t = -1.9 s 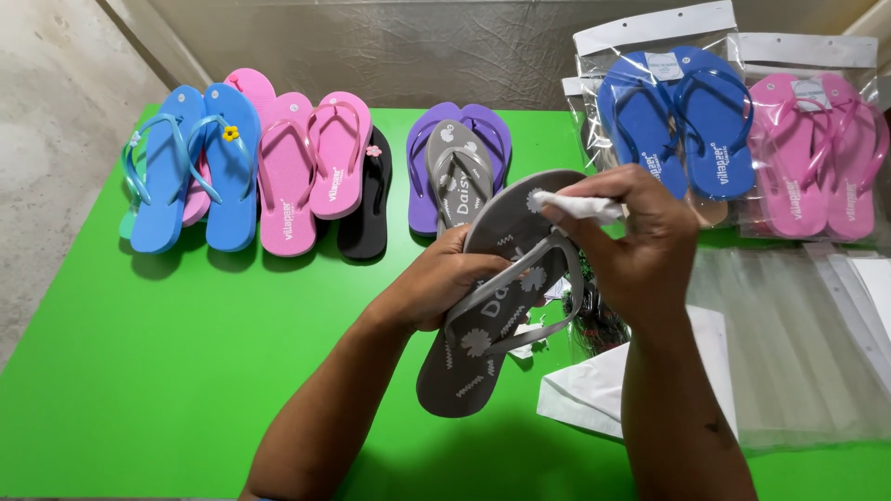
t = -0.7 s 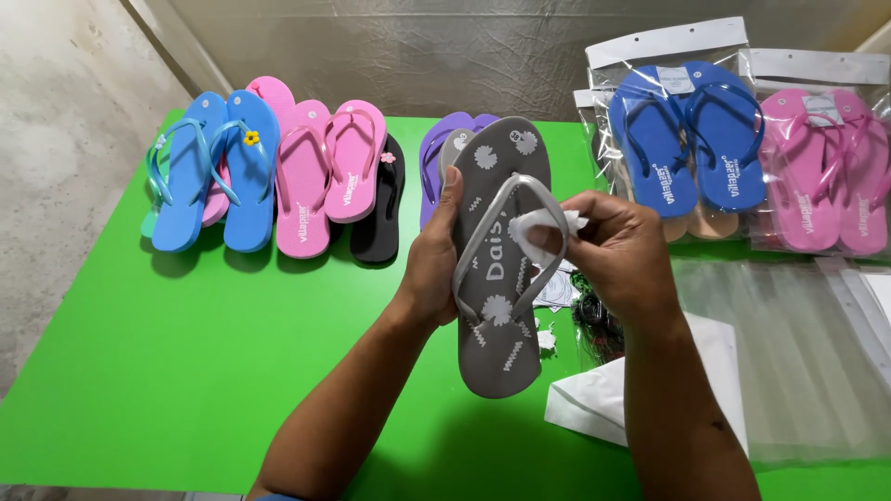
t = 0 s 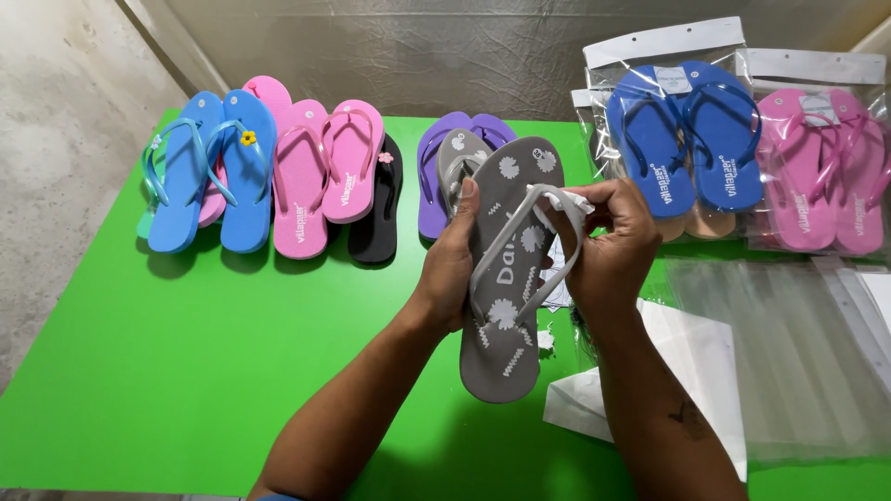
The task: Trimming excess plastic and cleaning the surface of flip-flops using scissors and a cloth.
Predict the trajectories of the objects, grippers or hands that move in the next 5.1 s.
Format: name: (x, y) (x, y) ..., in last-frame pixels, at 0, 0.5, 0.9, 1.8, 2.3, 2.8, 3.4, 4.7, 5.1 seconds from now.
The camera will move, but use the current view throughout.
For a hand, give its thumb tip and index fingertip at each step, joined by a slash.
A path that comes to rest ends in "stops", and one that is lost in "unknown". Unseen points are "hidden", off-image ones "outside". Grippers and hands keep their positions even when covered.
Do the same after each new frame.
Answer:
grey daisy-print flip-flop: (508, 270) (499, 258) (496, 259) (493, 243) (462, 226) (479, 230) (493, 244) (494, 247) (465, 229)
small white wiping cloth: (565, 203) (582, 193) (534, 225) (519, 225) (494, 279) (532, 230) (532, 230) (537, 230) (505, 257)
left hand: (477, 177)/(521, 197) (457, 176)/(516, 199) (460, 179)/(506, 189) (441, 187)/(510, 186) (395, 170)/(457, 157) (459, 208)/(454, 144) (471, 226)/(479, 176) (431, 181)/(502, 181) (390, 171)/(479, 181)
right hand: (538, 195)/(570, 200) (563, 192)/(586, 201) (516, 228)/(544, 226) (523, 224)/(512, 206) (489, 272)/(472, 270) (525, 229)/(535, 217) (529, 229)/(530, 220) (539, 233)/(528, 213) (498, 258)/(492, 241)

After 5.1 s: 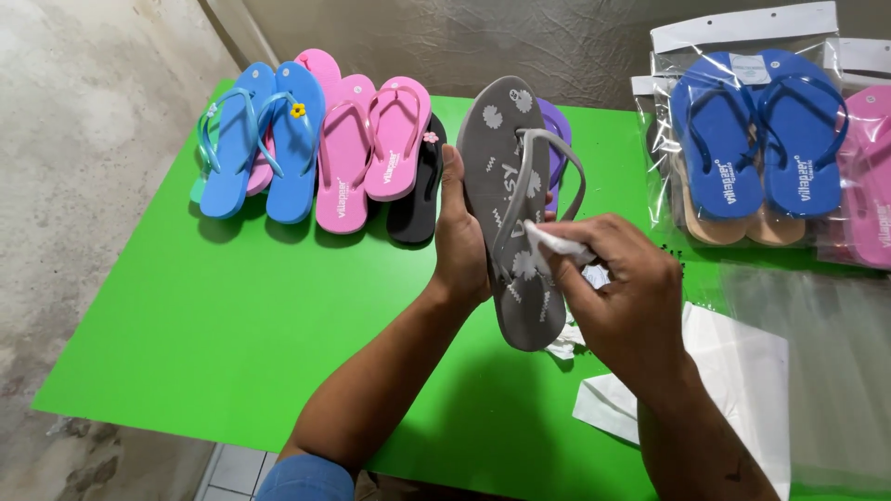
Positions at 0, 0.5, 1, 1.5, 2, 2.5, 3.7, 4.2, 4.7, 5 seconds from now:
grey daisy-print flip-flop: (514, 214) (476, 186) (467, 181) (454, 170) (442, 164) (487, 180) (496, 199) (507, 214) (538, 254) (548, 270)
small white wiping cloth: (555, 246) (525, 273) (509, 272) (521, 282) (530, 285) (565, 239) (561, 238) (562, 245) (634, 211) (703, 185)
left hand: (442, 150)/(532, 166) (400, 134)/(489, 142) (398, 124)/(482, 136) (373, 124)/(461, 118) (349, 132)/(432, 106) (407, 138)/(505, 141) (517, 202)/(498, 156) (527, 209)/(507, 171) (560, 254)/(554, 213) (565, 277)/(572, 236)
right hand: (548, 247)/(543, 229) (528, 283)/(513, 257) (522, 275)/(503, 256) (499, 293)/(509, 279) (508, 299)/(518, 285) (540, 236)/(554, 233) (543, 238)/(548, 221) (541, 247)/(558, 238) (611, 201)/(638, 199) (678, 170)/(707, 172)

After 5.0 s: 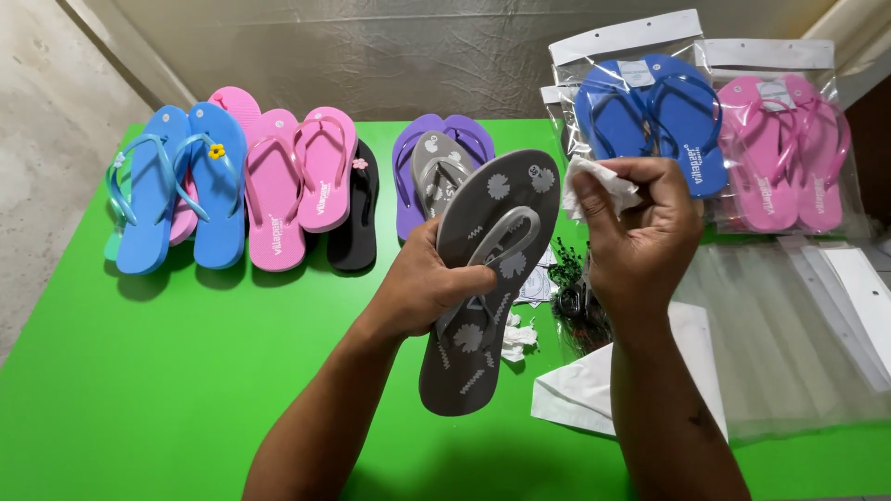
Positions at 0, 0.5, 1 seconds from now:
grey daisy-print flip-flop: (480, 281) (459, 243) (379, 202)
small white wiping cloth: (599, 185) (610, 184) (486, 257)
left hand: (497, 285)/(497, 245) (424, 180)/(481, 179) (284, 153)/(348, 125)
right hand: (575, 175)/(601, 173) (589, 174)/(611, 169) (469, 262)/(487, 248)

